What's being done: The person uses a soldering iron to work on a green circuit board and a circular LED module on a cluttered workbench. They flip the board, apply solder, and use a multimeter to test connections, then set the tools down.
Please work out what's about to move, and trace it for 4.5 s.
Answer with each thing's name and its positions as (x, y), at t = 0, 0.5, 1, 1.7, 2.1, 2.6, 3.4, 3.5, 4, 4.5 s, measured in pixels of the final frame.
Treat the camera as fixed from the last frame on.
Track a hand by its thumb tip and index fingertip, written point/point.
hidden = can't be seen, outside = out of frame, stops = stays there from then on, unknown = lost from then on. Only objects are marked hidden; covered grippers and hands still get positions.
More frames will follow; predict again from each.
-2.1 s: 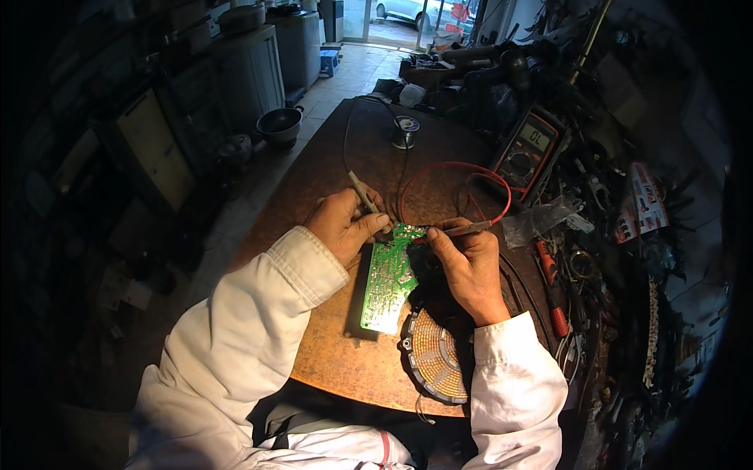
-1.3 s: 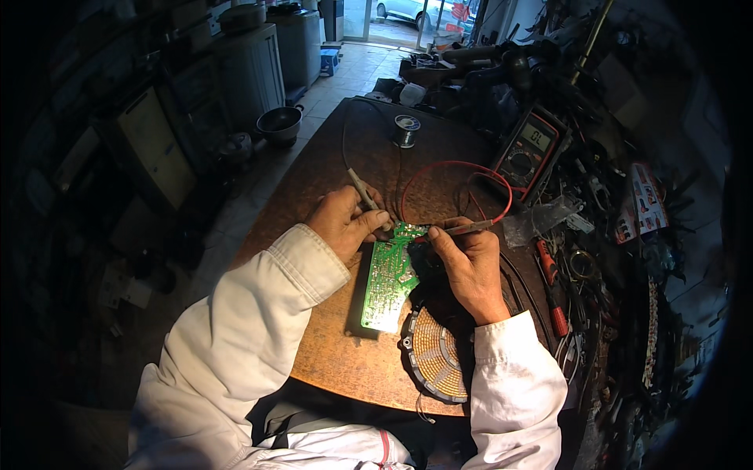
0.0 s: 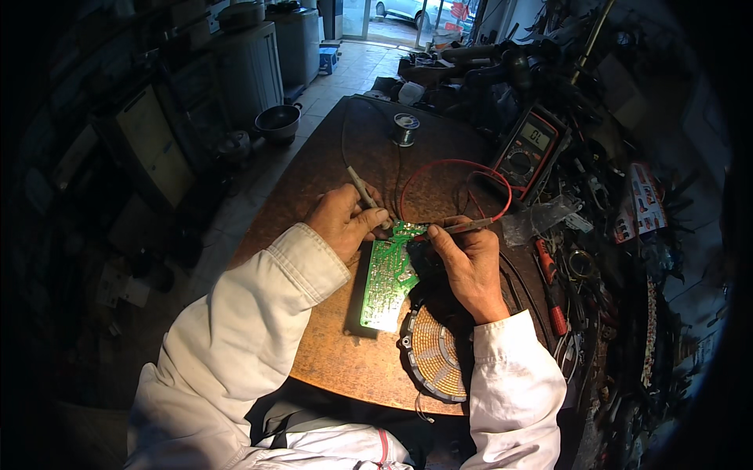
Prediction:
grey-black multimeter probe: (366, 196) (362, 198) (362, 199) (366, 198) (368, 196) (367, 198) (362, 198) (360, 200) (364, 194) (330, 201)
red multimeter probe: (454, 229) (449, 229) (447, 232) (453, 232) (454, 230) (453, 232) (447, 230) (444, 232) (454, 231) (512, 219)
left hand: (384, 213)/(377, 199) (380, 214)/(374, 200) (376, 215)/(371, 203) (383, 213)/(377, 200) (384, 213)/(377, 200) (384, 214)/(378, 201) (377, 213)/(371, 201) (376, 213)/(371, 201) (383, 208)/(374, 197) (336, 196)/(317, 184)
right hand: (431, 228)/(431, 237) (428, 231)/(428, 236) (428, 231)/(428, 241) (430, 232)/(430, 235) (432, 229)/(432, 239) (432, 230)/(431, 241) (428, 232)/(426, 237) (426, 232)/(425, 236) (433, 229)/(433, 237) (505, 211)/(498, 230)

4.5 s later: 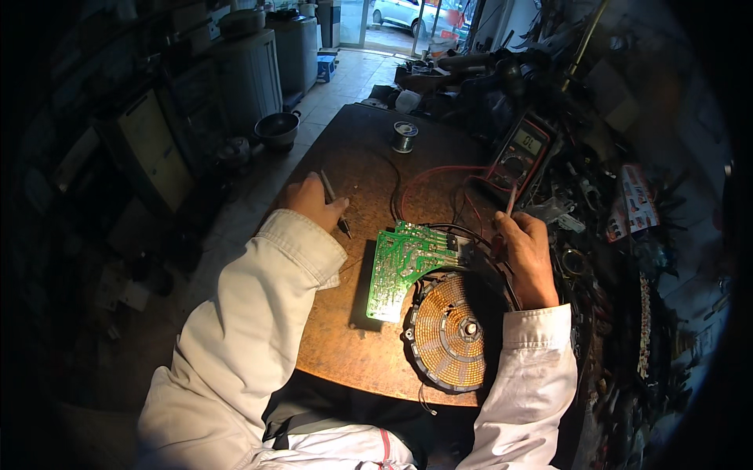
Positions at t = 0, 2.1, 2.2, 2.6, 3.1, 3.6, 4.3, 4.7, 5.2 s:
red multimeter probe: (506, 219) (496, 251) stops
green and yellow circuit board with heatsink: (404, 260) (415, 265) (419, 262) (405, 260) (407, 247) stops
blue-handled soldering iron: hidden hidden hidden (528, 254) (481, 279) (470, 298) (467, 299) (460, 303) (450, 309)
left hand: (339, 198)/(321, 187) (378, 233)/(379, 219) (387, 226)/(387, 217) (392, 244)/(384, 233) (385, 253)/(378, 243) stops

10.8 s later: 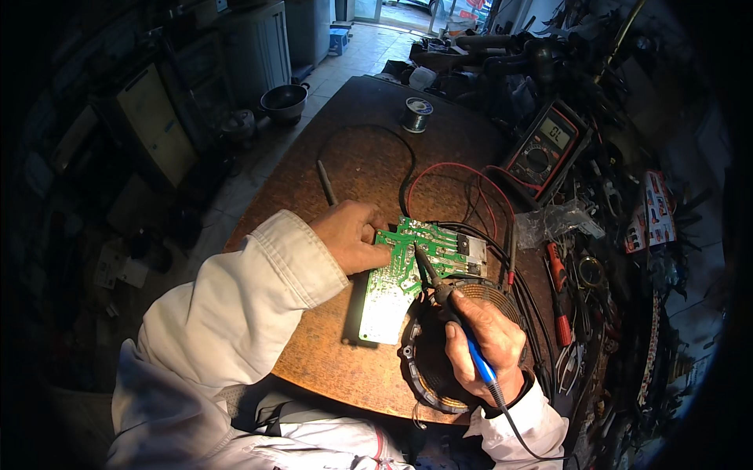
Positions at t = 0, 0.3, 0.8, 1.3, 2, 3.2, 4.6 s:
blue-handled soldering iron: (462, 325) (465, 325) (462, 325) (468, 325) (498, 279) (499, 297) (450, 329)
right hand: (453, 326)/(460, 294) (458, 323)/(460, 293) (451, 328)/(456, 297) (456, 323)/(458, 294) (482, 278)/(474, 261) (491, 292)/(491, 265) (444, 327)/(445, 295)

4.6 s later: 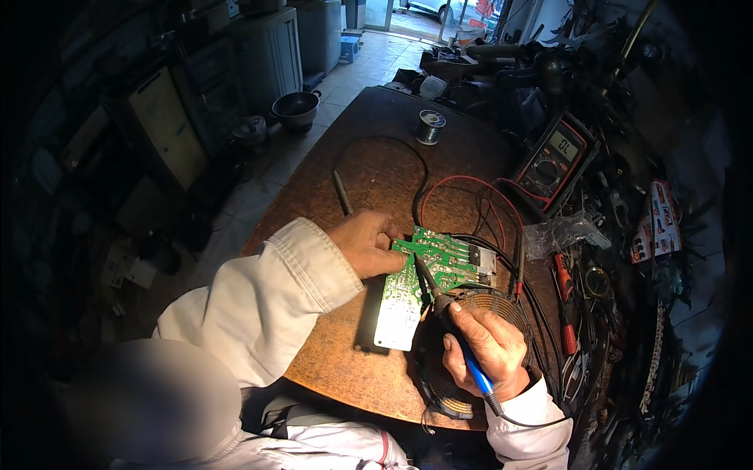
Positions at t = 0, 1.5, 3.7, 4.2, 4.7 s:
green and yellow circuit board with heatsink: (421, 269) (446, 265) (487, 350) stops
blue-handled soldering iron: (459, 336) (586, 322) (581, 350) (580, 356) (579, 356)
left hand: (399, 262)/(396, 246) (442, 286)/(451, 245) unknown
right hand: (453, 334)/(455, 304) (581, 315)/(603, 287) (578, 341)/(597, 327) (570, 346)/(594, 328) (568, 349)/(590, 329)

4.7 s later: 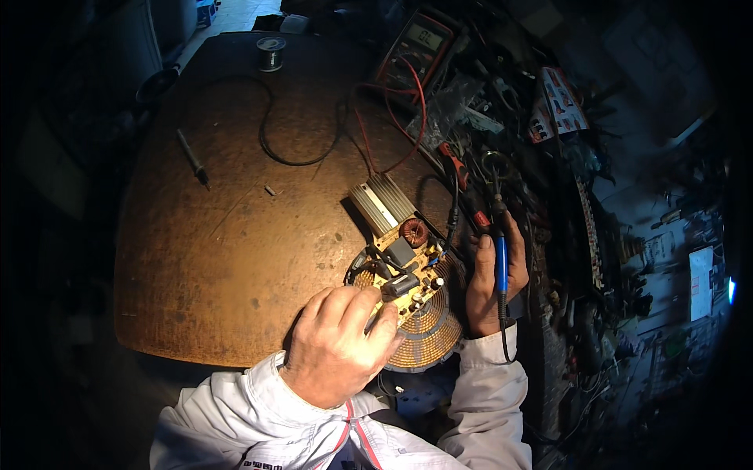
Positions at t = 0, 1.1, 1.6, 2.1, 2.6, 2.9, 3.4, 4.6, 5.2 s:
blue-handled soldering iron: (500, 243) (489, 250) stops
small electronic component: (269, 190) (269, 190) (269, 192) (265, 146) stops
left hand: (392, 342)/(392, 308) (261, 195)/(262, 175) (265, 200)/(266, 183) (256, 138)/(263, 146) (254, 138)/(260, 147) (256, 139)/(262, 145) (256, 141)/(261, 147) stops

